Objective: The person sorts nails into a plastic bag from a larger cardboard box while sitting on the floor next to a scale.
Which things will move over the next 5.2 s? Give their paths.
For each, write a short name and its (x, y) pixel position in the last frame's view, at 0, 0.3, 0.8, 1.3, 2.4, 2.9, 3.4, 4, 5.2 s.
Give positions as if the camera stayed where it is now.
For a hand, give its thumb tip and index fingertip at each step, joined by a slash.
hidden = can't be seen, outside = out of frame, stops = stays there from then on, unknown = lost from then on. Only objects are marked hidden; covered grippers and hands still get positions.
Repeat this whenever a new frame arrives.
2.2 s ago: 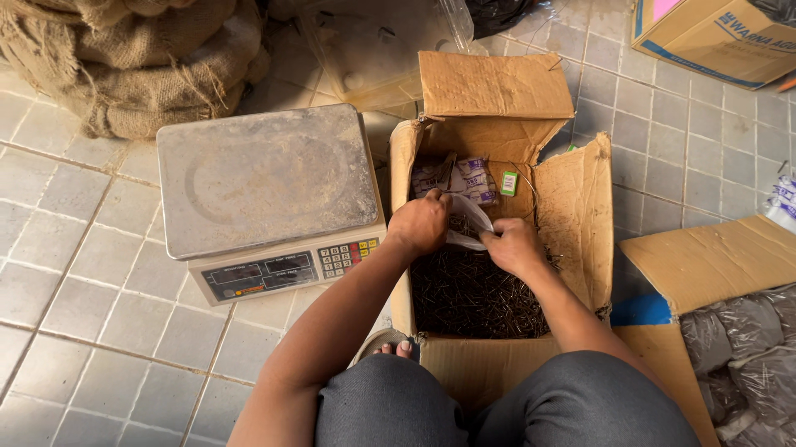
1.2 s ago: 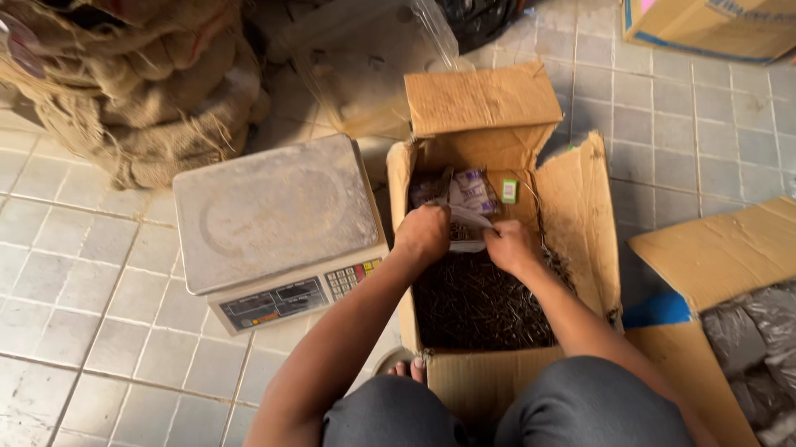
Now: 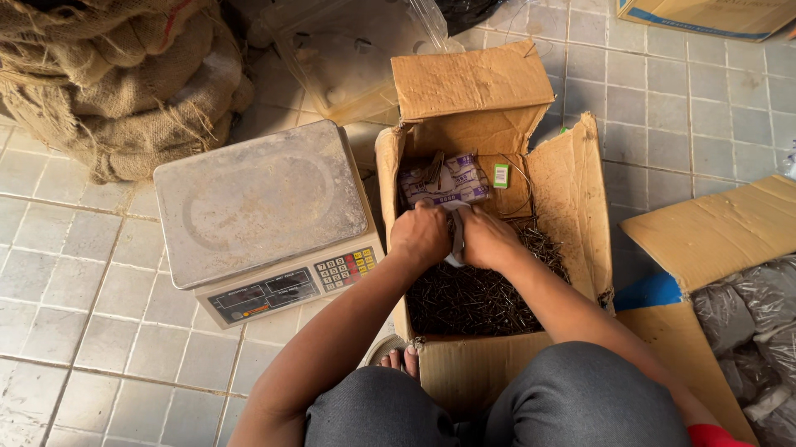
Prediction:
small translucent plastic bag: (455, 231) (457, 226) (454, 214) (456, 222) (456, 220) (456, 219) (455, 224) (456, 224) (447, 229)
handful of nails: hidden hidden hidden hidden hidden (485, 277) (492, 283) (494, 280) (448, 223)
left hand: (437, 237)/(439, 231) (439, 234)/(440, 224) (432, 232)/(435, 230) (445, 231)/(435, 231) (433, 231)/(437, 214) (431, 234)/(431, 218) stops
right hand: (454, 266)/(459, 222) (478, 248)/(473, 217) (491, 261)/(489, 253) (446, 304)/(445, 269) (479, 293)/(470, 283) (488, 296)/(478, 282) (491, 299)/(485, 284) (495, 298)/(489, 279) (464, 245)/(451, 217)

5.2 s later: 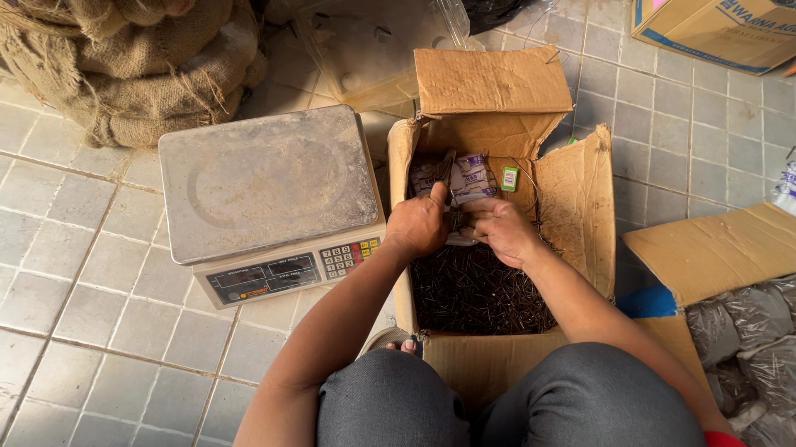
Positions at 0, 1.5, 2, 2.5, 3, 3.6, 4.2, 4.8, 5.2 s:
handful of nails: hidden hidden hidden hidden (488, 269) (486, 270) (500, 250) (461, 218) hidden
right hand: (474, 242)/(462, 213) (424, 305)/(429, 294) (438, 301)/(443, 296) (478, 289)/(462, 277) (484, 288)/(476, 272) (479, 287)/(472, 271) (499, 261)/(491, 243) (463, 231)/(460, 211) (485, 272)/(472, 270)

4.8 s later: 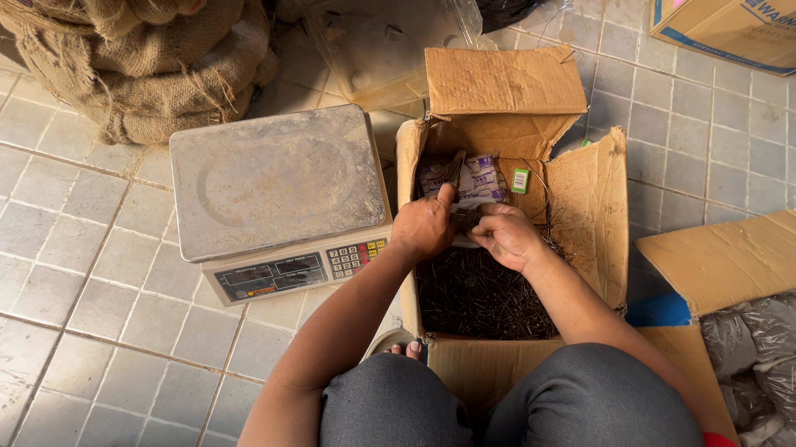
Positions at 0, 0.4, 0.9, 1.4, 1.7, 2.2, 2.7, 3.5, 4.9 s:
small translucent plastic bag: (470, 220) (476, 220) (475, 221) (475, 222) (475, 221) (475, 221) (475, 221) (476, 221) (501, 228)
left hand: (452, 225)/(449, 208) (453, 225)/(451, 211) (455, 225)/(449, 212) (453, 227)/(448, 212) (452, 228)/(447, 213) (451, 226)/(446, 212) (451, 227)/(448, 212) (452, 225)/(449, 211) (478, 234)/(472, 242)
right hand: (472, 234)/(470, 214) (493, 277)/(481, 274) (459, 300)/(460, 265) (452, 305)/(452, 278) (452, 308)/(460, 297) (473, 306)/(480, 301) (484, 294)/(478, 282) (496, 277)/(488, 264) (521, 233)/(521, 242)

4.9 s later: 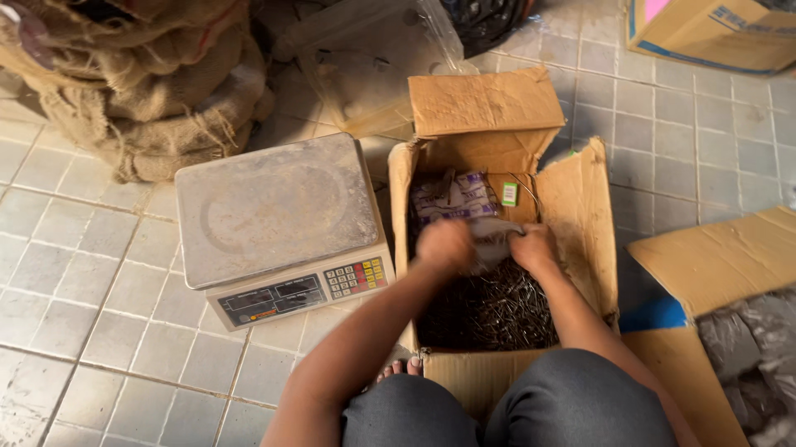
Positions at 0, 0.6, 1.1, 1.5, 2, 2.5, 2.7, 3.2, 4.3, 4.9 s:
small translucent plastic bag: (490, 241) (477, 230) (470, 223) (471, 238) (470, 227) (461, 229) stops
handful of nails: hidden hidden hidden hidden hidden hidden hidden hidden (470, 292) (471, 268)
left hand: (467, 249)/(462, 257) (448, 240)/(444, 240) (449, 231)/(433, 218) (453, 249)/(456, 241) (440, 236)/(444, 225) (431, 237)/(441, 227) (435, 236)/(445, 223) (437, 238)/(444, 225) (437, 239)/(444, 234) (439, 256)/(442, 230)
right hand: (510, 245)/(511, 254) (499, 235)/(500, 244) (485, 230)/(486, 233) (476, 259)/(476, 260) (487, 243)/(482, 244) (470, 295)/(469, 277) (448, 317)/(446, 283) (437, 323)/(442, 313) (470, 312)/(457, 300) (473, 277)/(462, 262)

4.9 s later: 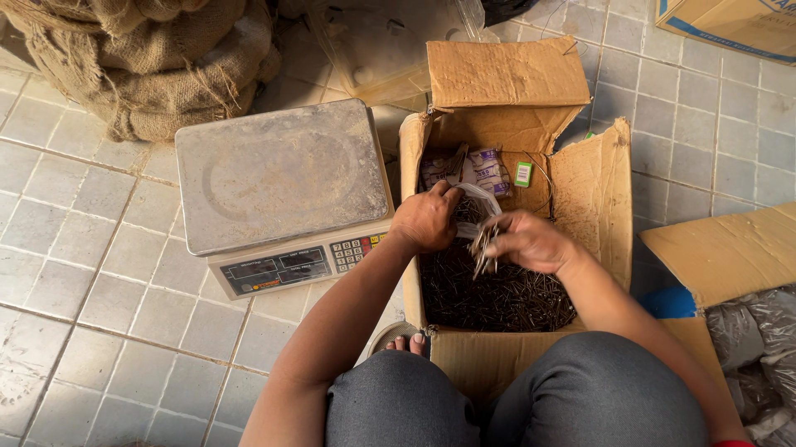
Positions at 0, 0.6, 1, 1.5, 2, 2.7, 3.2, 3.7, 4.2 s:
handful of nails: (486, 247) (466, 204) hidden hidden hidden hidden hidden hidden hidden
handful of nails: hidden hidden hidden hidden hidden (476, 270) (485, 266) (488, 248) (474, 200)
right hand: (488, 257)/(477, 241) (474, 213)/(461, 201) (495, 275)/(485, 267) (439, 323)/(431, 287) (449, 306)/(459, 299) (470, 294)/(460, 277) (483, 281)/(472, 269) (492, 262)/(484, 250) (476, 213)/(475, 197)

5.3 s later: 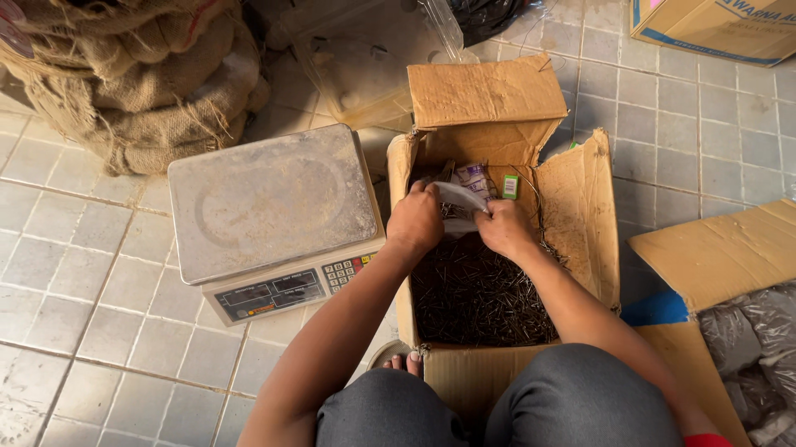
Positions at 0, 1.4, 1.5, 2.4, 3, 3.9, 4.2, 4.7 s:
small translucent plastic bag: (459, 209) (475, 195) (483, 180) (414, 152) (255, 185) (248, 190) stops
left hand: (431, 217)/(433, 203) (448, 185)/(452, 182) (456, 161)/(463, 160) (363, 134)/(379, 123) (208, 180)/(210, 173) (232, 175)/(212, 174) (230, 172)/(208, 174) (231, 168)/(207, 174)
right hand: (476, 225)/(482, 238) (514, 193)/(512, 203) (523, 175)/(525, 182) (455, 122)/(457, 126) (293, 169)/(304, 186) (228, 193)/(239, 180) (243, 187)/(245, 161) (248, 177)/(260, 147)

